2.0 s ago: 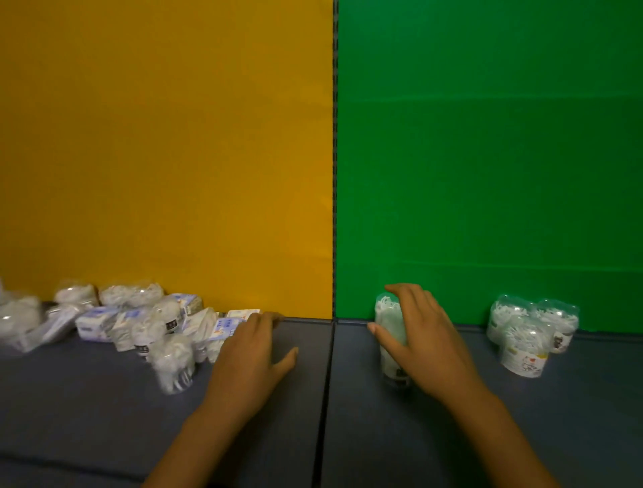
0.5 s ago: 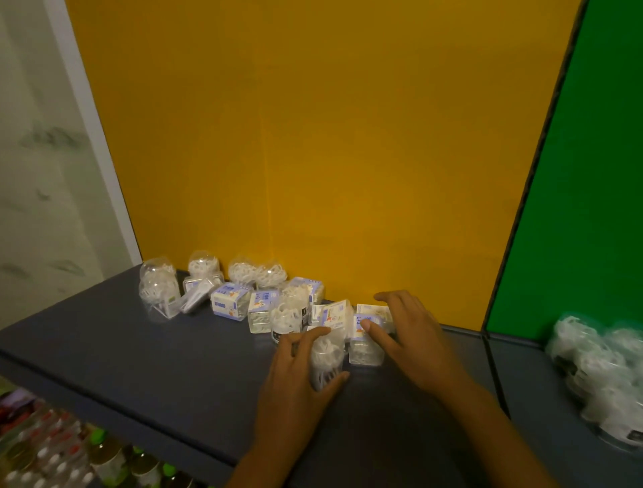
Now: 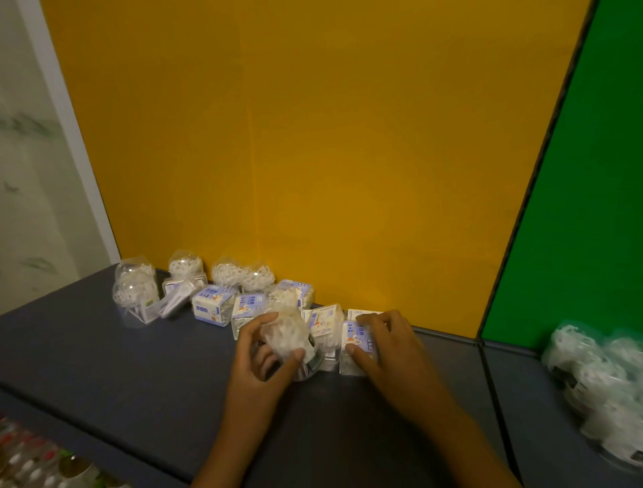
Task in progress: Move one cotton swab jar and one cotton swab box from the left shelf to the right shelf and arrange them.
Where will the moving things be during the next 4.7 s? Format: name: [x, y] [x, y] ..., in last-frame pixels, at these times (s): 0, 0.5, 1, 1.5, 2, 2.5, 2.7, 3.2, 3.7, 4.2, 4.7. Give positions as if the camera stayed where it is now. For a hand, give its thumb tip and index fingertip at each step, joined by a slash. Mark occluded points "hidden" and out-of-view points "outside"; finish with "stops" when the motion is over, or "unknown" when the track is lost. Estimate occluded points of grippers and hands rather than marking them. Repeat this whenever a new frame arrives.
clear round swab jar with black label: [292, 344] [289, 354] [309, 362] [389, 387] [590, 438] outside outside outside outside outside outside
blue-labelled cotton swab box: [357, 347] [365, 347] [410, 357] [538, 445] outside outside outside outside outside hidden outside
left hand: [302, 355]/[279, 318] [286, 354]/[277, 322] [311, 371]/[293, 325] [383, 401]/[375, 342] outside/[596, 394] outside outside outside outside outside outside
right hand: [346, 342]/[356, 309] [348, 357]/[369, 324] [399, 378]/[420, 338] [530, 484]/[558, 423] outside outside outside outside outside outside outside

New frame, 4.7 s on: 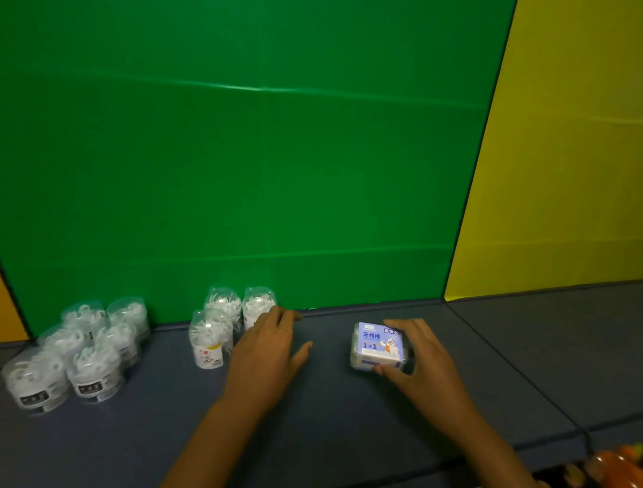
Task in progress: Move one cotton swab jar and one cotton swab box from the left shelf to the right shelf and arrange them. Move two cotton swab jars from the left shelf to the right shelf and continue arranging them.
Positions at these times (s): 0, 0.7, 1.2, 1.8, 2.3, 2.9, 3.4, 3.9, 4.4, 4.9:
blue-labelled cotton swab box: [378, 347] [343, 312] stops
left hand: [314, 338]/[301, 311] [323, 337]/[309, 318] [317, 329]/[301, 315] [275, 329]/[258, 304] outside unknown
right hand: [375, 367]/[382, 326] [344, 323]/[345, 295] [341, 315]/[339, 288] [305, 312]/[305, 278] [103, 433]/[128, 363] outside outside outside outside outside

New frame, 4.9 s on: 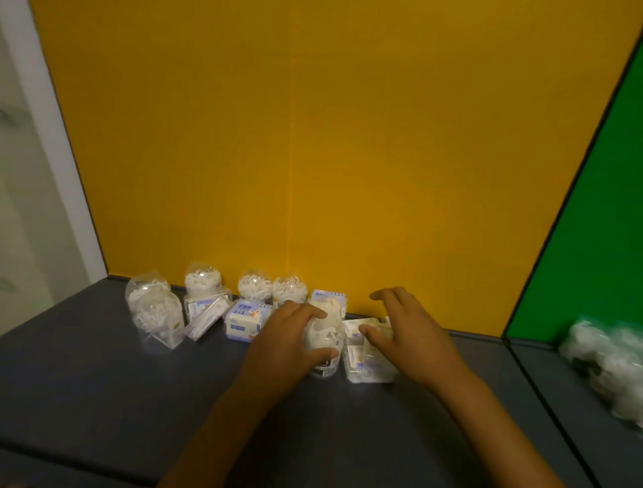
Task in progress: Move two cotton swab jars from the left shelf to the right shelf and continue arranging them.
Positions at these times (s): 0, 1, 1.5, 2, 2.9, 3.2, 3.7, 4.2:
clear round swab jar with black label: [323, 348] [239, 323] [362, 326] outside outside outside outside outside
clear round swab jar with black label: [328, 314] [329, 311] [476, 331] outside outside outside outside outside
left hand: [337, 349]/[325, 310] [243, 306]/[235, 288] [379, 312]/[362, 282] outside outside outside outside outside
right hand: [361, 324]/[369, 294] [319, 314]/[329, 282] [469, 326]/[487, 294] outside outside outside outside outside

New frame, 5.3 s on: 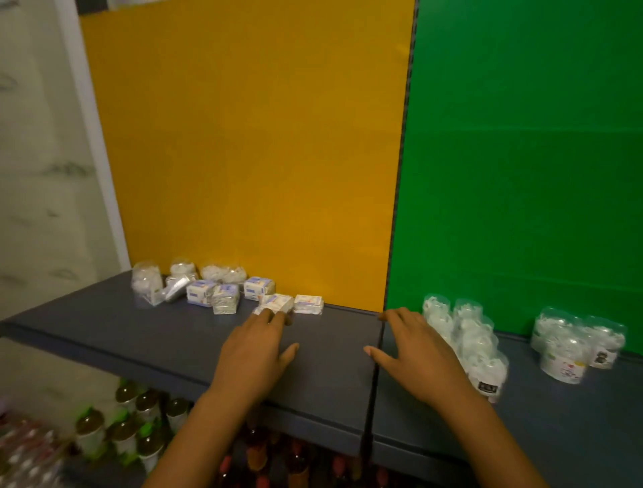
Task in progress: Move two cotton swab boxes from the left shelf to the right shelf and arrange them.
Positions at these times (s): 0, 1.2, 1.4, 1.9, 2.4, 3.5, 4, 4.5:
flat clear swab box with white label: [176, 289] [176, 289] [176, 289] [178, 285] [184, 286] [150, 271] [160, 260] [205, 297]
blue-labelled cotton swab box: [203, 292] [203, 292] [203, 292] [203, 292] [203, 292] [197, 290] [216, 272] [269, 313]
left hand: [301, 338]/[293, 312] [112, 293]/[107, 278] [135, 291]/[132, 275] [169, 288]/[169, 270] [174, 290]/[174, 272] [137, 279]/[144, 256] [151, 265]/[151, 243] [191, 298]/[189, 282]
right hand: [364, 342]/[377, 312] [163, 287]/[179, 265] [173, 289]/[186, 271] [185, 282]/[199, 267] [189, 279]/[204, 265] [187, 294]/[199, 271] [204, 281]/[212, 258] [259, 329]/[265, 293]

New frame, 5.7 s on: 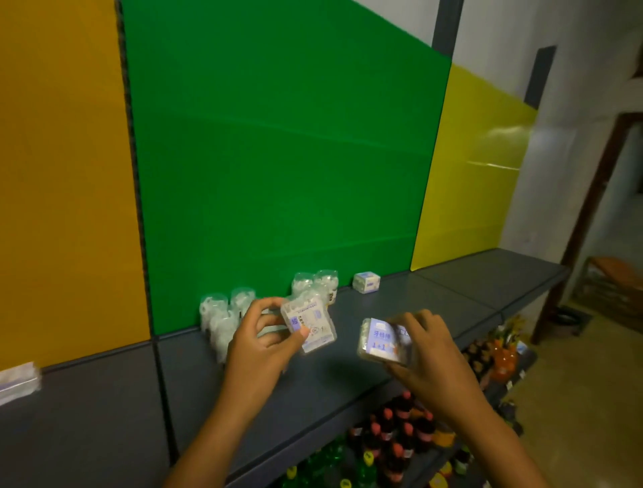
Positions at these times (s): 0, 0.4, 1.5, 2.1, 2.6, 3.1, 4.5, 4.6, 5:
flat clear swab box with white label: [308, 322] [349, 297] [422, 266] [387, 247] [381, 251] [380, 250] [402, 272] stops
blue-labelled cotton swab box: [385, 341] [405, 318] [450, 282] [406, 270] [375, 281] [369, 283] [357, 286] stops
left hand: [307, 332]/[291, 306] [349, 307]/[336, 294] [425, 271]/[418, 264] [392, 249]/[384, 249] [388, 252]/[375, 253] [386, 249]/[370, 245] [402, 266]/[386, 263] [401, 267]/[387, 263] [412, 252]/[402, 244]
right hand: [381, 362]/[389, 326] [404, 332]/[406, 300] [458, 289]/[458, 267] [416, 273]/[413, 254] [390, 278]/[387, 262] [385, 278]/[382, 265] [422, 260]/[416, 255] [423, 259]/[416, 254] [422, 255]/[415, 246]

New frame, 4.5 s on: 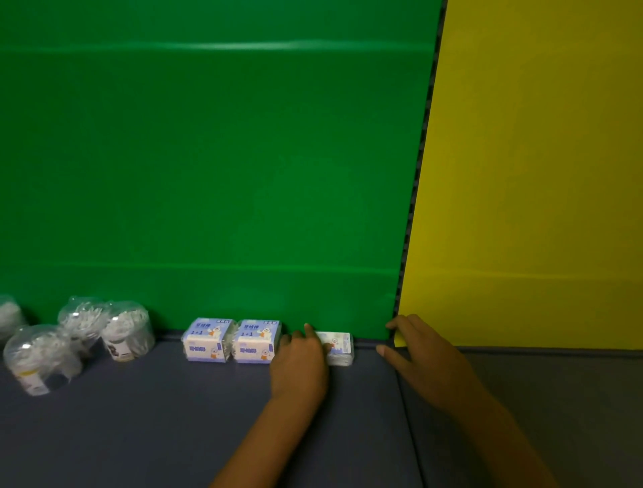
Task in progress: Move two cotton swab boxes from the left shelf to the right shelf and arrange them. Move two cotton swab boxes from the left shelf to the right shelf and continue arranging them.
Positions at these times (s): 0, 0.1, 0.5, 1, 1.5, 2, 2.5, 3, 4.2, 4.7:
left hand: [326, 338]/[305, 318] [325, 339]/[306, 318] [288, 325]/[285, 296] outside outside outside outside outside outside outside
right hand: [376, 343]/[384, 322] [376, 343]/[382, 321] [342, 336]/[353, 306] [81, 382]/[119, 327] outside outside outside outside outside outside

